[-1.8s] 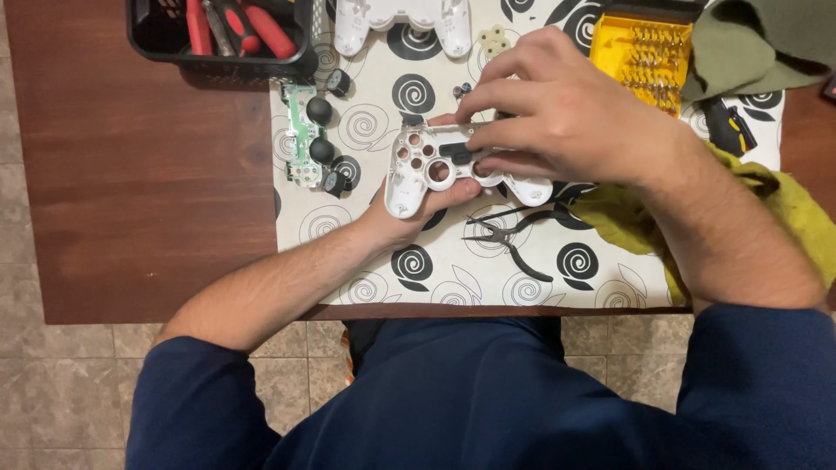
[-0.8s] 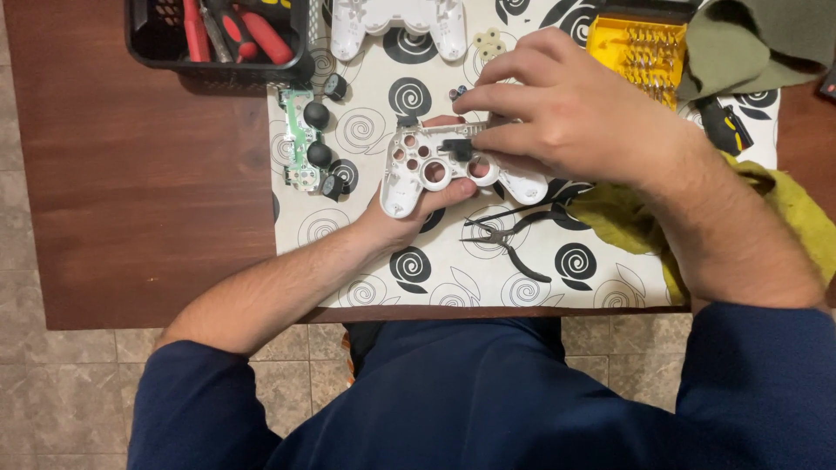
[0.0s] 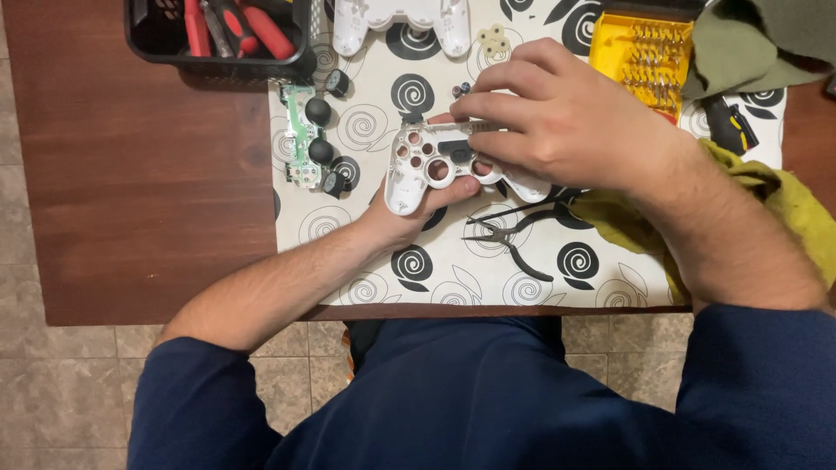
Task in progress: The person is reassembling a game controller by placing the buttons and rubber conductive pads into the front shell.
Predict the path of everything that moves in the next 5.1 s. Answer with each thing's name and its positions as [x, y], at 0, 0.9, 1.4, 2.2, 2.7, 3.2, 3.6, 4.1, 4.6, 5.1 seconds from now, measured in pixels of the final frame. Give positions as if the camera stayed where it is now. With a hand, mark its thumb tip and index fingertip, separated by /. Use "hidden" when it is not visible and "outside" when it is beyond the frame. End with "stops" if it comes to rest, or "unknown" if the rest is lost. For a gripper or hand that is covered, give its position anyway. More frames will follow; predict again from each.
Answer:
white controller front shell: [461, 162] [449, 162] [446, 163] [460, 160] [460, 159] [461, 162] [466, 160] [463, 157] [466, 157] [476, 173]
black center button rubber pad: [455, 149] [445, 149] [444, 149] [455, 147] [459, 147] [458, 150] [458, 149] [460, 144] [464, 145] [477, 163]
left hand: [477, 181]/[466, 120] [478, 180]/[468, 117] [480, 181]/[469, 117] [474, 181]/[465, 124] [476, 183]/[465, 123] [481, 183]/[471, 119] [484, 183]/[491, 149] [479, 179]/[472, 120] [479, 189]/[462, 115] [486, 200]/[477, 139]
right hand: [472, 149]/[478, 133] [478, 142]/[457, 140] [479, 151]/[451, 145] [485, 153]/[483, 137] [491, 145]/[477, 122] [483, 175]/[472, 153] [487, 192]/[463, 154] [524, 221]/[471, 75] [536, 211]/[490, 66] [573, 53]/[569, 35]

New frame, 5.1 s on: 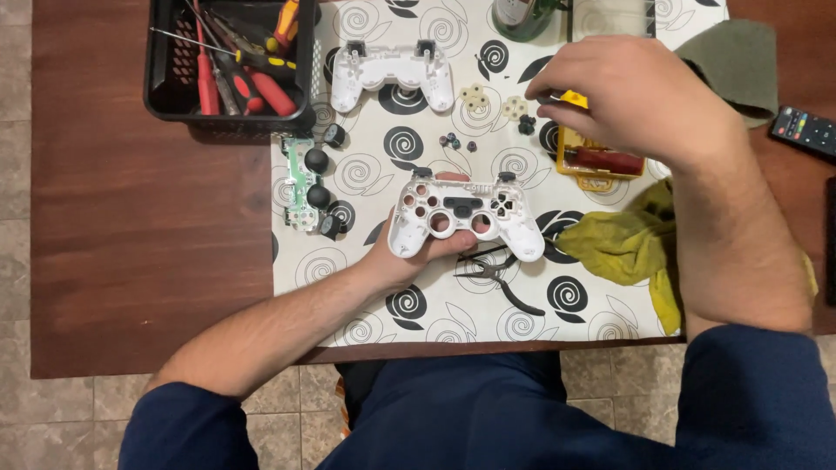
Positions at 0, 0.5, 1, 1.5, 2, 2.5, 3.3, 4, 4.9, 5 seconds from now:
white controller front shell: [462, 214] [467, 225] [453, 203] [445, 193] [446, 193] [447, 193] [447, 193] [458, 209] [456, 209] [451, 202]
black center button rubber pad: [462, 205] [468, 215] [450, 194] [442, 184] [442, 182] [443, 183] [443, 183] [456, 199] [455, 201] [449, 193]
black cross-shaped D-pad: [526, 124] [526, 124] [532, 123] [505, 156] [485, 178] [482, 177] [485, 177] [499, 195] [495, 194] [489, 186]
left hand: [473, 239]/[462, 184] [477, 250]/[470, 194] [464, 228]/[451, 174] [458, 218]/[443, 165] [458, 215]/[444, 163] [458, 216]/[442, 163] [461, 217]/[444, 166] [468, 239]/[461, 181] [468, 238]/[456, 181] [462, 226]/[446, 173]
right hand: [542, 109]/[537, 94] [542, 128]/[526, 102] [536, 138]/[527, 131] [515, 173]/[501, 144] [495, 187]/[484, 170] [491, 189]/[491, 174] [509, 169]/[491, 158] [526, 100]/[496, 94] [515, 121]/[512, 110] [515, 118]/[505, 108]

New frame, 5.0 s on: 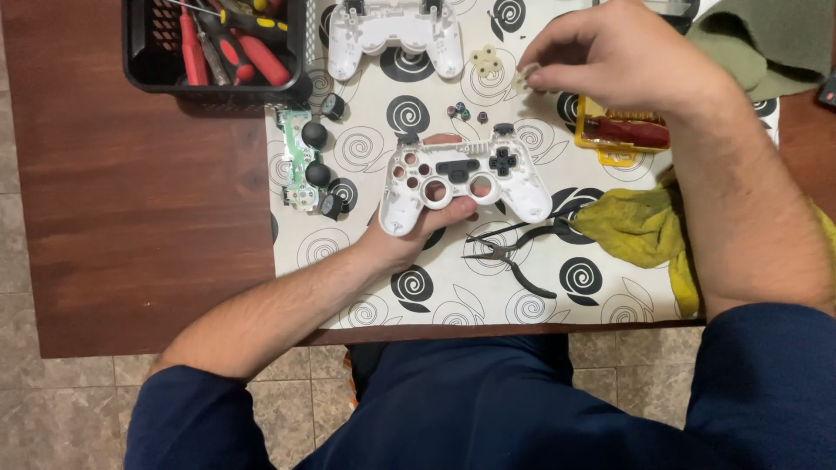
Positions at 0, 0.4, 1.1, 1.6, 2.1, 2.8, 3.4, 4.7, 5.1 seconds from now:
translucent four-contact rubber pad: [525, 78] [527, 68] [532, 67] [532, 91] [528, 129] [533, 134] [516, 156] [505, 164] [500, 164]
right hand: [531, 83]/[521, 70] [537, 75]/[518, 58] [538, 64]/[531, 55] [539, 92]/[525, 75] [534, 123]/[522, 106] [533, 114]/[518, 97] [520, 145]/[514, 133] [509, 146]/[510, 131] [506, 168]/[515, 149]

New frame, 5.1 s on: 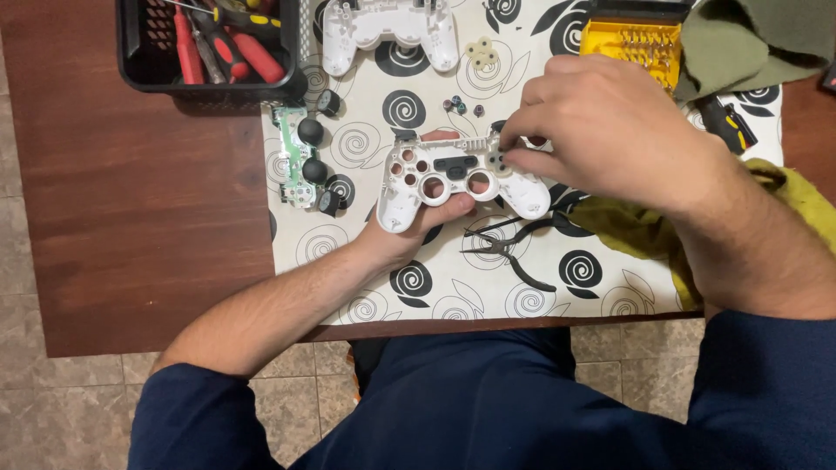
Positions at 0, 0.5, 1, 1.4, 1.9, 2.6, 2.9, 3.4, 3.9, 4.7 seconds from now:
right hand: [504, 163]/[513, 143] [503, 161]/[520, 132] [503, 159]/[531, 147] [505, 156]/[521, 134] [502, 163]/[515, 138] [499, 163]/[520, 149] [507, 160]/[513, 144] [537, 161]/[501, 163] [534, 158]/[489, 156] [543, 155]/[534, 160]

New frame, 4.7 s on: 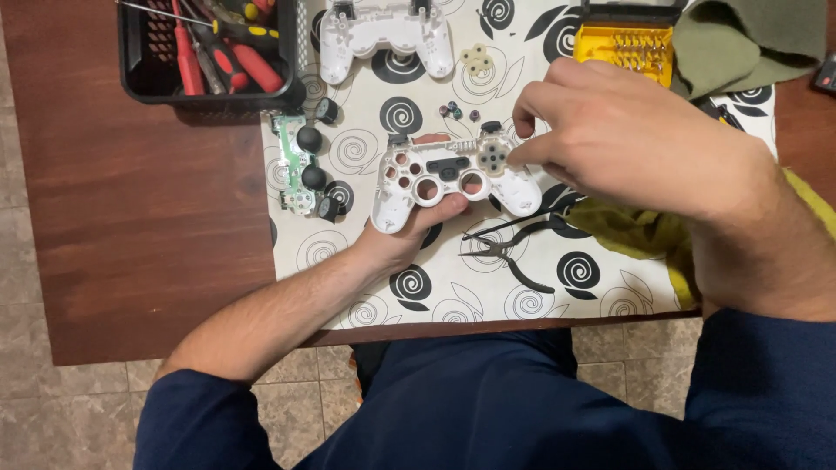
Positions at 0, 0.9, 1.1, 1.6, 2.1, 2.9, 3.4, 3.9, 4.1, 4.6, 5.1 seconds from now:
white controller front shell: [451, 175] [449, 176] [450, 175] [448, 175] [450, 175] [448, 172] [442, 176] [438, 169] stops
black center button rubber pad: [448, 166] [447, 167] [447, 165] [446, 166] [446, 166] [444, 164] [438, 168] [434, 159] stops
translucent four-contact rubber pad: [492, 157] [491, 160] [491, 159] [487, 157] [485, 158] [484, 156] [488, 155] [484, 145] [476, 136] stops
left hand: [464, 201]/[447, 146] [464, 200]/[447, 146] [463, 199]/[445, 145] [461, 199]/[442, 146] [463, 199]/[447, 146] [463, 196]/[444, 142] [457, 206]/[436, 142] [452, 198]/[429, 133] [450, 190]/[423, 129] stops
right hand: [538, 159]/[528, 163] [524, 170]/[505, 148] [519, 169]/[505, 150] [524, 176]/[505, 165] [493, 164]/[508, 150] [488, 154]/[503, 144] [526, 85]/[529, 80] [518, 87]/[509, 64] [492, 115]/[459, 100] [487, 114]/[455, 99] [487, 144]/[458, 101]

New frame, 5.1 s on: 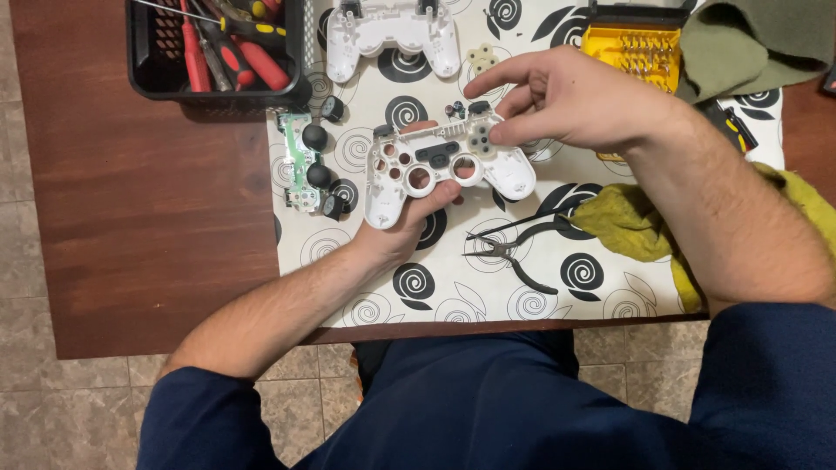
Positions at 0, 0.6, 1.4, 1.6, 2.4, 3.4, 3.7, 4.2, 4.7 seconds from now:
right hand: [493, 143]/[464, 100] [491, 148]/[468, 100] [488, 163]/[494, 131] [494, 149]/[495, 141] [503, 127]/[509, 107] [482, 137]/[485, 119] [482, 156]/[491, 136] stops

